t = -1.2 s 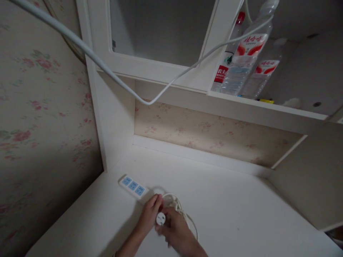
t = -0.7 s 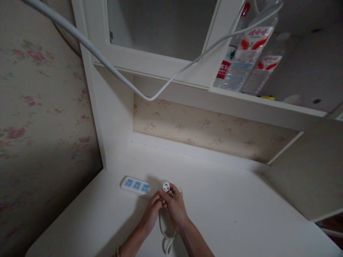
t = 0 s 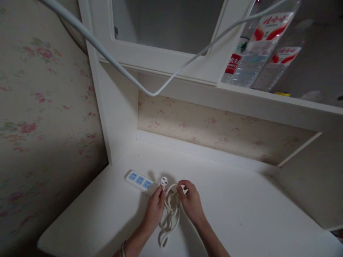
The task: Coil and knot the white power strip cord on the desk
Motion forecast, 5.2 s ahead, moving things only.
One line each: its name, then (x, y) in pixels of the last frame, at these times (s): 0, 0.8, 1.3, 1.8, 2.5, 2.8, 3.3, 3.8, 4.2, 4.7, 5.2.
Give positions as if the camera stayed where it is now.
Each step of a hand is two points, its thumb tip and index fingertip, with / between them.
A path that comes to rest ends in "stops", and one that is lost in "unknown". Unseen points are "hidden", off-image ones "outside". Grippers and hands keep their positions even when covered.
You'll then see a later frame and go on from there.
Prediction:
white power strip with cord: (140, 181) (139, 177) (139, 177) (141, 181) (143, 178) (143, 179) (146, 177) (144, 177) (137, 187) (140, 189) (143, 183)
left hand: (165, 191)/(166, 185) (163, 190)/(166, 185) (166, 191)/(169, 191) (168, 190)/(171, 193) (164, 190)/(163, 186) (164, 189)/(163, 186) (166, 199)/(171, 196) (159, 201)/(168, 191) (161, 203)/(170, 191) (133, 199)/(142, 183) (141, 192)/(138, 186)
right hand: (178, 186)/(177, 184) (170, 189)/(166, 191) (174, 193)/(169, 191) (175, 185)/(173, 186) (174, 189)/(171, 182) (167, 206)/(165, 187) (176, 196)/(174, 186) (199, 189)/(199, 182) (197, 197)/(199, 188) (191, 212)/(198, 194) (182, 186)/(180, 177)

